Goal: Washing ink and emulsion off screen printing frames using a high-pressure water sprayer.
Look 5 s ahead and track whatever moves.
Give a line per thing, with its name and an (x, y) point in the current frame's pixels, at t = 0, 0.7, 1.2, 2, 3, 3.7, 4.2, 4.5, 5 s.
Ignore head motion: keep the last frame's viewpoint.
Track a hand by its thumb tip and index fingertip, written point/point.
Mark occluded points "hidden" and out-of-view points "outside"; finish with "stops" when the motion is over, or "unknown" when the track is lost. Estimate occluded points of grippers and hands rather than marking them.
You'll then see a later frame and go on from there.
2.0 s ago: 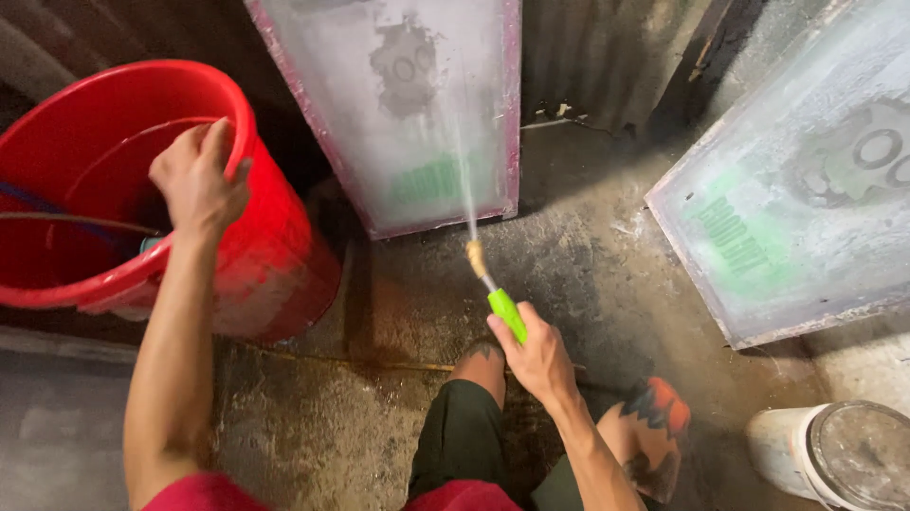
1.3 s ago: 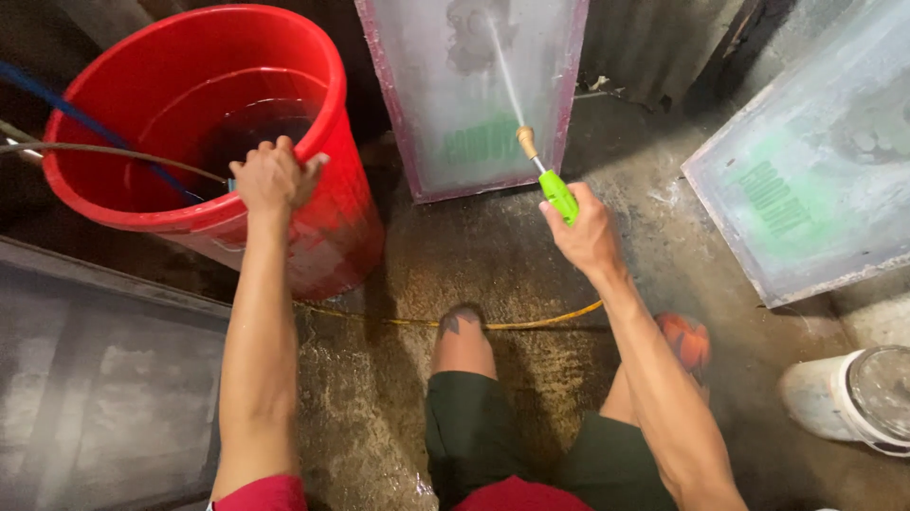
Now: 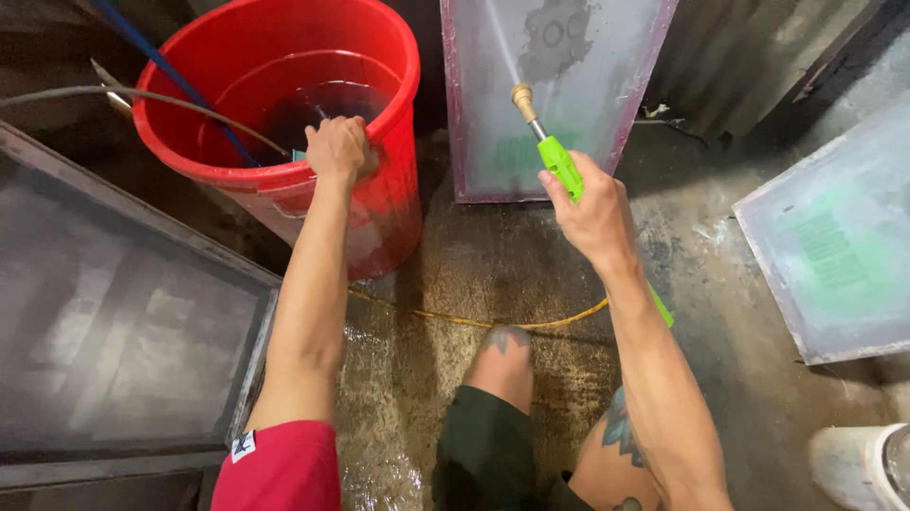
green spray gun with brass nozzle and hose: (560, 166) (561, 172) (564, 198) (568, 209) (562, 215) (559, 215) (588, 192) (593, 191) (613, 180)
left hand: (363, 124)/(356, 140) (369, 146)/(350, 135) (370, 134)/(360, 131) (374, 144)/(366, 123) (378, 149)/(363, 123) (382, 152)/(361, 124) stops
right hand: (547, 173)/(559, 161) (549, 180)/(554, 168) (553, 201)/(558, 202) (560, 209)/(582, 230) (552, 217)/(572, 239) (551, 215)/(565, 230) (579, 192)/(583, 187) (584, 191)/(588, 185) (603, 180)/(605, 174)

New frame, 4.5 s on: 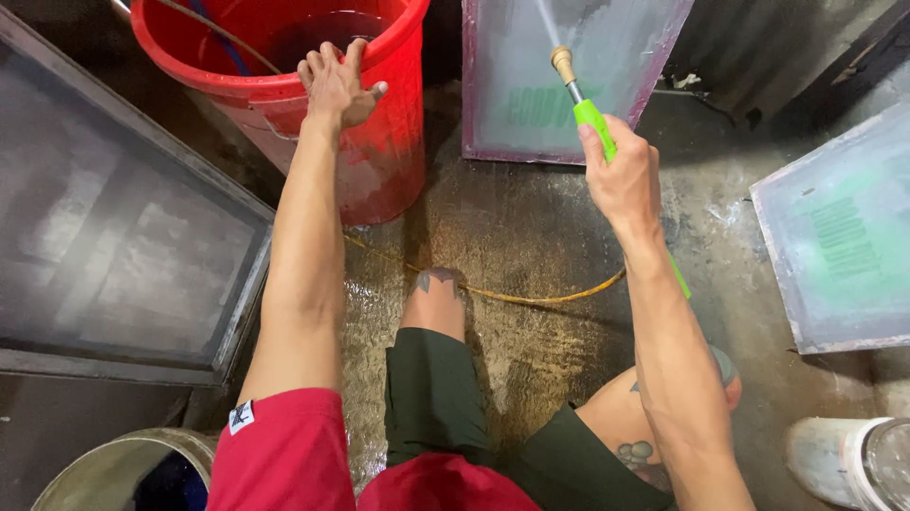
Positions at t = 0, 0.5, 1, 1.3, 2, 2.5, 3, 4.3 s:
green spray gun with brass nozzle and hose: (594, 128) (617, 114) (686, 100) (720, 94) (725, 111) (712, 135) (699, 157) (695, 133)
right hand: (584, 126)/(590, 123) (605, 112)/(610, 109) (680, 93)/(677, 120) (719, 87)/(708, 109) (728, 102)/(715, 142) (713, 127)/(706, 165) (696, 147)/(688, 175) (691, 127)/(683, 162)

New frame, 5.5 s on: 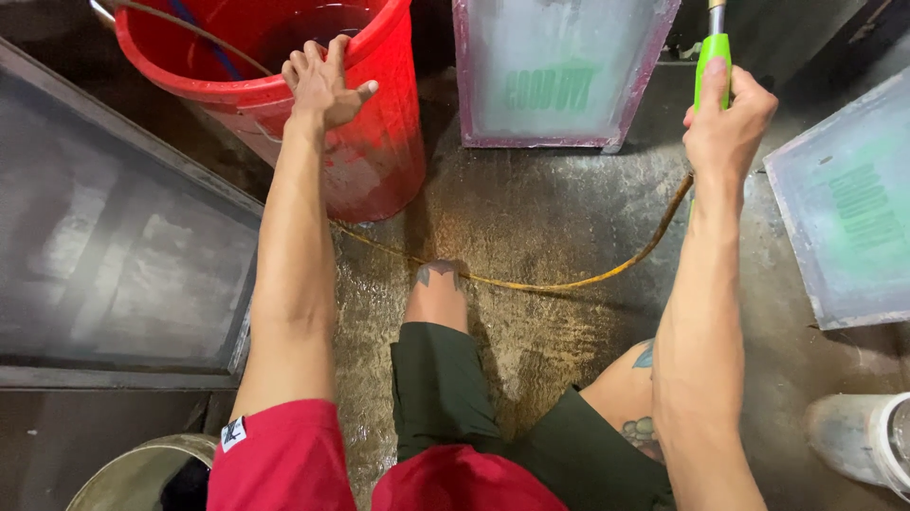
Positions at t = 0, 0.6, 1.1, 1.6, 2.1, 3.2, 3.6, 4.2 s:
green spray gun with brass nozzle and hose: (715, 65) (653, 70) (617, 76) (629, 83) (613, 99) (612, 104) (624, 106) (610, 115)
right hand: (717, 59)/(696, 97) (649, 65)/(646, 110) (609, 75)/(606, 101) (624, 76)/(630, 113) (605, 94)/(622, 128) (606, 96)/(615, 124) (615, 102)/(630, 136) (606, 107)/(615, 136)

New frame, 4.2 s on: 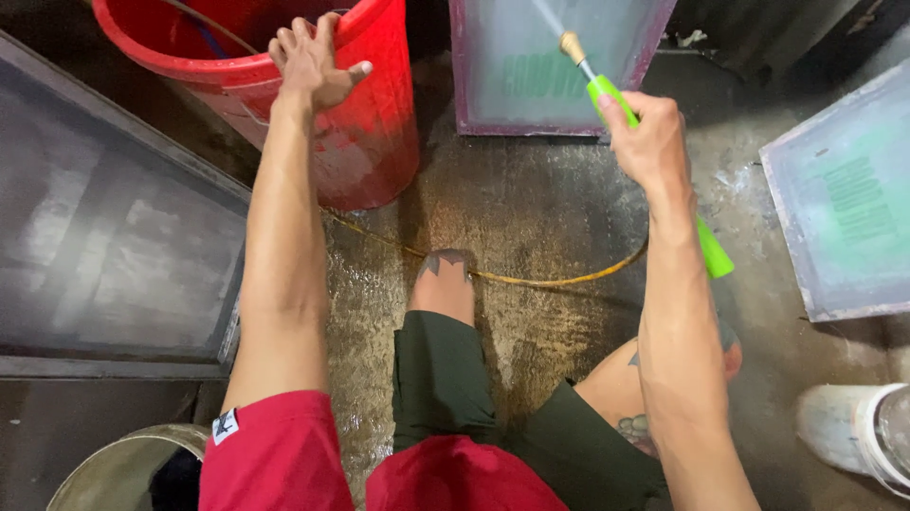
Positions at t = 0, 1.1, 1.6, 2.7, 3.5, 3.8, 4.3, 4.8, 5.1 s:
green spray gun with brass nozzle and hose: (611, 101) (585, 112) (585, 110) (660, 81) (690, 90) (699, 95) (717, 91) (716, 93) (710, 97)
right hand: (607, 92)/(616, 123) (571, 110)/(578, 131) (573, 104)/(593, 136) (656, 73)/(666, 115) (683, 84)/(674, 115) (698, 84)/(688, 126) (717, 80)/(697, 108) (720, 81)/(700, 115) (712, 85)/(696, 123)

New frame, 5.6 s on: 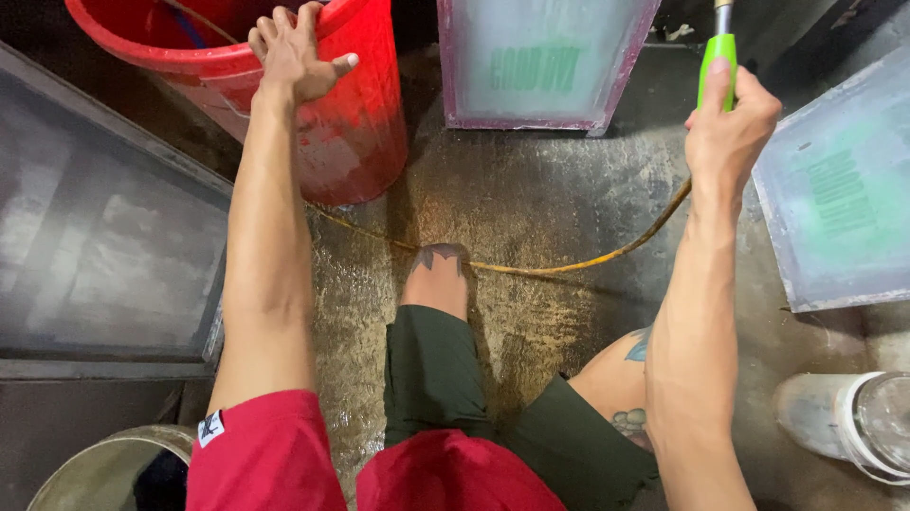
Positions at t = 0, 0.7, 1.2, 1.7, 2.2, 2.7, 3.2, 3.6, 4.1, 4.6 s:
green spray gun with brass nozzle and hose: (718, 68) (724, 61) (608, 76) (577, 106) (594, 102) (609, 112) (628, 106) (631, 107) (637, 109) (640, 114)
right hand: (720, 62)/(703, 106) (727, 50)/(702, 90) (600, 73)/(599, 61) (567, 103)/(581, 130) (584, 99)/(588, 113) (604, 103)/(612, 132) (623, 100)/(633, 134) (624, 103)/(633, 136) (631, 105)/(646, 142) (633, 107)/(645, 148)

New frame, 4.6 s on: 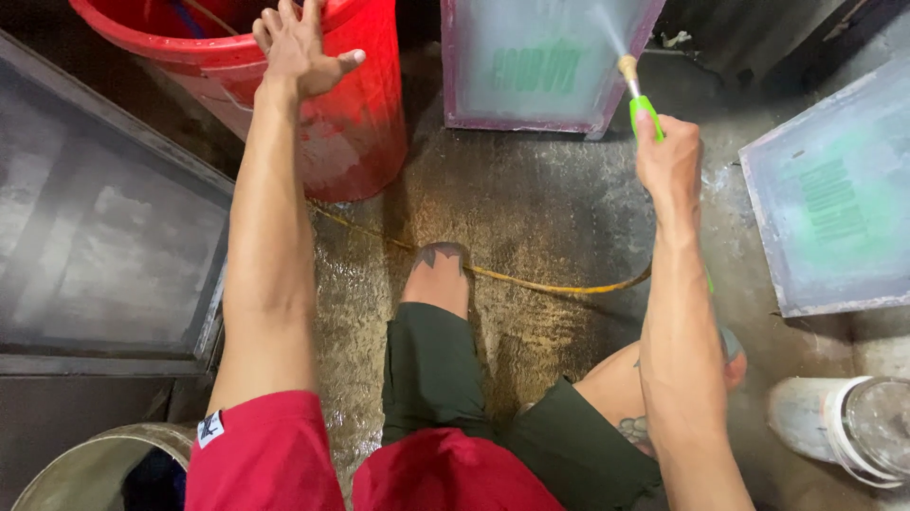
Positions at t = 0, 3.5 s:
green spray gun with brass nozzle and hose: (646, 118) (577, 133)
left hand: (363, 52)/outside (364, 47)/(330, 68)
right hand: (639, 111)/(649, 152) (568, 127)/(587, 157)

